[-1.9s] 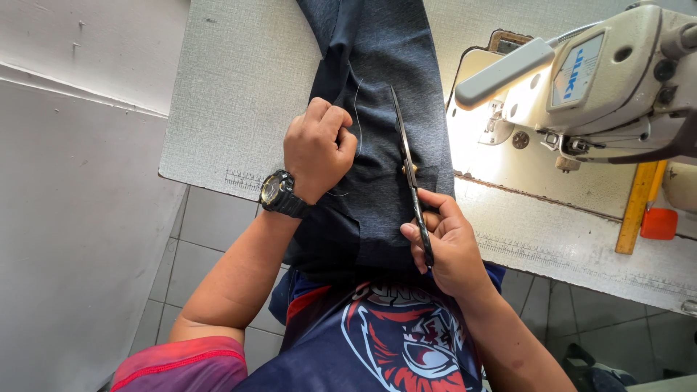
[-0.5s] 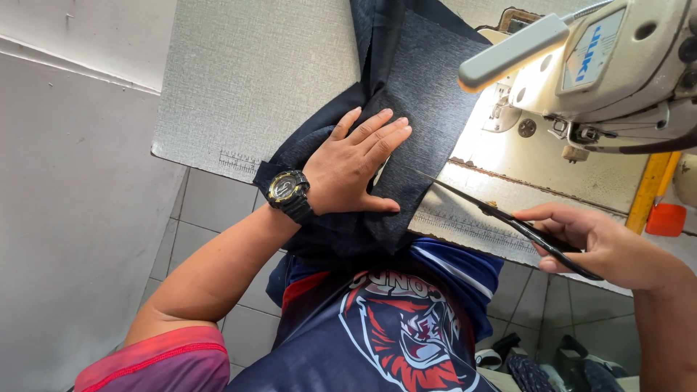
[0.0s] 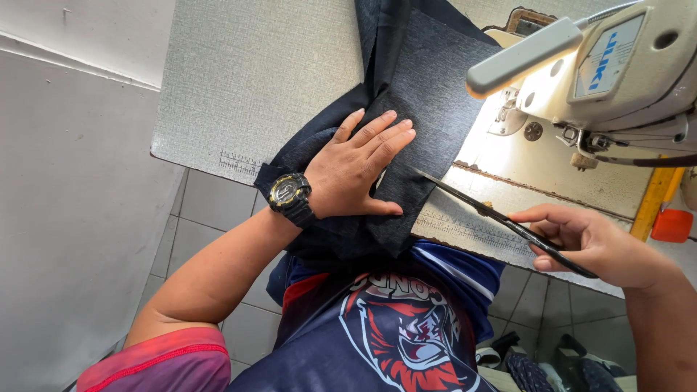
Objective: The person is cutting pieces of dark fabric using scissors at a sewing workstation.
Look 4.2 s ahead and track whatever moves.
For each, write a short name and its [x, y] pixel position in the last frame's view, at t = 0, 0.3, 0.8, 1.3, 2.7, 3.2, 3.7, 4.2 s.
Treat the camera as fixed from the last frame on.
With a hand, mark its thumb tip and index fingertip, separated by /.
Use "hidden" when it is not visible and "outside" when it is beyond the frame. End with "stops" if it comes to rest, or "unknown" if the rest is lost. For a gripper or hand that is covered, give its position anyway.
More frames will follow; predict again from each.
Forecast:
black tailor scissors: [497, 215] [490, 209] [488, 201] [501, 204] [617, 198] stops
large dark denim fabric piece: [390, 125] [392, 124] [390, 125] [385, 121] [349, 62] [353, 61] [351, 64] [346, 71]
long dark denim strip: hidden hidden hidden hidden [467, 240] [584, 271] outside [580, 189]
left hand: [399, 215]/[412, 135] [400, 215]/[412, 135] [399, 215]/[412, 134] [402, 194]/[407, 122] [423, 32]/outside [421, 27]/outside [412, 28]/outside [403, 21]/outside
right hand: [533, 262]/[507, 221] [527, 255]/[502, 217] [524, 243]/[497, 204] [541, 256]/[515, 211] [540, 314]/[531, 312] unknown

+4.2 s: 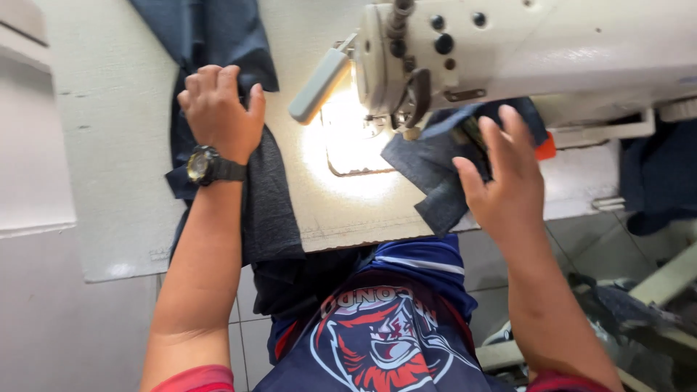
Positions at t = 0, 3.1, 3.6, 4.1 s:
large dark denim fabric piece: [231, 142] outside hidden hidden
long dark denim strip: [452, 152] [470, 163] stops
left hand: [258, 87]/[238, 75] [491, 320]/[506, 254] [473, 336]/[503, 299] [486, 385]/[489, 344]
right hand: [463, 160]/[485, 127] outside unknown

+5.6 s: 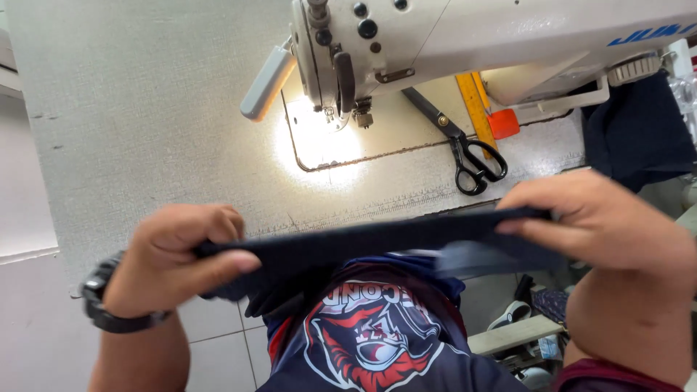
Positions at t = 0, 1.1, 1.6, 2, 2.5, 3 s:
long dark denim strip: [376, 240] [327, 178] [312, 163] [304, 171] [301, 173] [268, 176]
right hand: [511, 231]/[497, 230] [608, 142]/[603, 138] [541, 130]/[544, 131] [552, 128]/[553, 130] [551, 129]/[548, 132] [441, 168]/[444, 169]

